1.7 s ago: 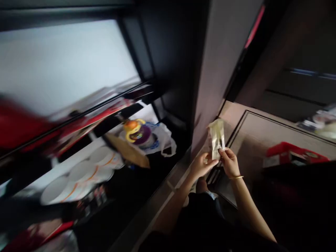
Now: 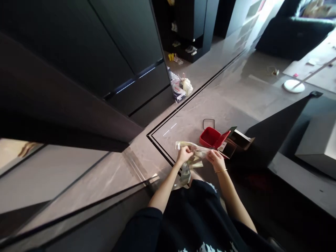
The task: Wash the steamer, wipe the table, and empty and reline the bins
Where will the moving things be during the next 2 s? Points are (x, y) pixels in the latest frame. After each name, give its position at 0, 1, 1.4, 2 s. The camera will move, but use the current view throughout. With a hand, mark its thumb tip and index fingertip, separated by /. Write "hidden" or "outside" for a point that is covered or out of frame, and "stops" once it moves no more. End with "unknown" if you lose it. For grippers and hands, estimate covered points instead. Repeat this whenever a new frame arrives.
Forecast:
translucent white plastic bag: (202, 152) (208, 122) (212, 120) (212, 122)
beige printed plastic bag: (188, 162) (205, 94) (213, 92) (215, 103)
left hand: (193, 153)/(189, 154) (202, 91)/(203, 91) (206, 95)/(204, 95) (212, 119)/(209, 119)
right hand: (210, 151)/(210, 152) (212, 123)/(209, 128) (213, 121)/(210, 124) (213, 122)/(210, 125)

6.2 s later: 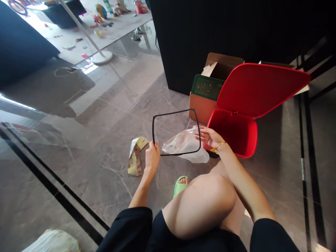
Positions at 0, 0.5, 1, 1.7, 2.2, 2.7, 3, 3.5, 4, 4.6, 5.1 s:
translucent white plastic bag: (185, 146) (199, 141) (213, 139) (227, 135) (226, 137) (222, 137) (226, 130) (232, 121) (244, 117) (246, 108) (247, 104)
black bin liner ring: (176, 132) (209, 138) (218, 139) (225, 140) (225, 142) (222, 142) (227, 137) (230, 128) (243, 119) (248, 108) (249, 103)
right hand: (200, 129)/(198, 127) (207, 133)/(204, 129) (219, 136)/(220, 122) (255, 133)/(250, 138) (254, 134)/(249, 138) (253, 130)/(249, 132) (256, 126)/(253, 131) (267, 118)/(264, 123) (282, 115)/(282, 130) (304, 126)/(285, 135) (264, 139)/(262, 141)

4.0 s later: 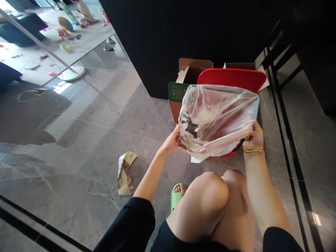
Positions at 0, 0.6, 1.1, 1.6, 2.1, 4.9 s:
translucent white plastic bag: (216, 120) (218, 111) (218, 107) (216, 124) (218, 129) (218, 128)
black bin liner ring: (216, 122) (219, 111) (219, 105) (217, 124) (216, 129) (217, 129)
left hand: (180, 125)/(187, 132) (183, 118)/(185, 113) (189, 121)/(189, 113) (191, 132)/(193, 131) (207, 130)/(205, 130) unknown
right hand: (249, 114)/(252, 127) (268, 121)/(256, 130) (239, 137)/(239, 139) (250, 133)/(256, 129) (241, 141)/(236, 141) (239, 142)/(234, 140)

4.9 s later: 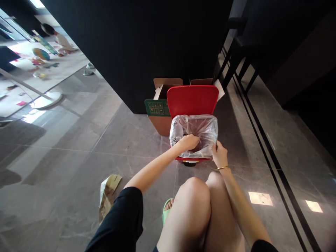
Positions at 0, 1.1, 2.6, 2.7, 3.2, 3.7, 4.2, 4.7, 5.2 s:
translucent white plastic bag: (195, 135) (189, 142) (190, 139) (190, 140) (191, 140) (192, 143) (192, 144) (190, 142) (190, 138)
black bin liner ring: (194, 136) (189, 142) (190, 139) (190, 140) (191, 140) (191, 142) (192, 143) (190, 141) (190, 138)

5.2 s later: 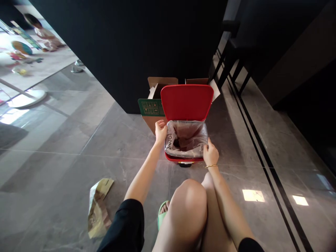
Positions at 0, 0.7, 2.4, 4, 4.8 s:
red Mario pedal bin: (186, 128) (186, 128) (189, 141) (133, 111) (133, 111)
translucent white plastic bag: (186, 139) (187, 140) (188, 156) hidden hidden
beige printed plastic bag: (99, 206) (99, 206) (99, 206) (99, 206) (168, 130)
left hand: (166, 126)/(163, 121) (168, 131)/(170, 128) (161, 157)/(169, 155) (119, 140)/(107, 141) (175, 121)/(172, 121)
right hand: (207, 145)/(208, 138) (206, 146)/(208, 136) (207, 134)/(206, 132) (154, 172)/(153, 167) (175, 119)/(172, 125)

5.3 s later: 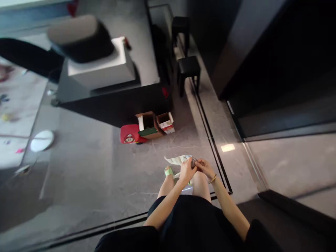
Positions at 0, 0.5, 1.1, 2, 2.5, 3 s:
beige printed plastic bag: (182, 161) (327, 201) outside outside outside outside
left hand: (196, 165)/(193, 164) outside outside outside unknown
right hand: (196, 162)/(197, 163) outside outside outside outside outside

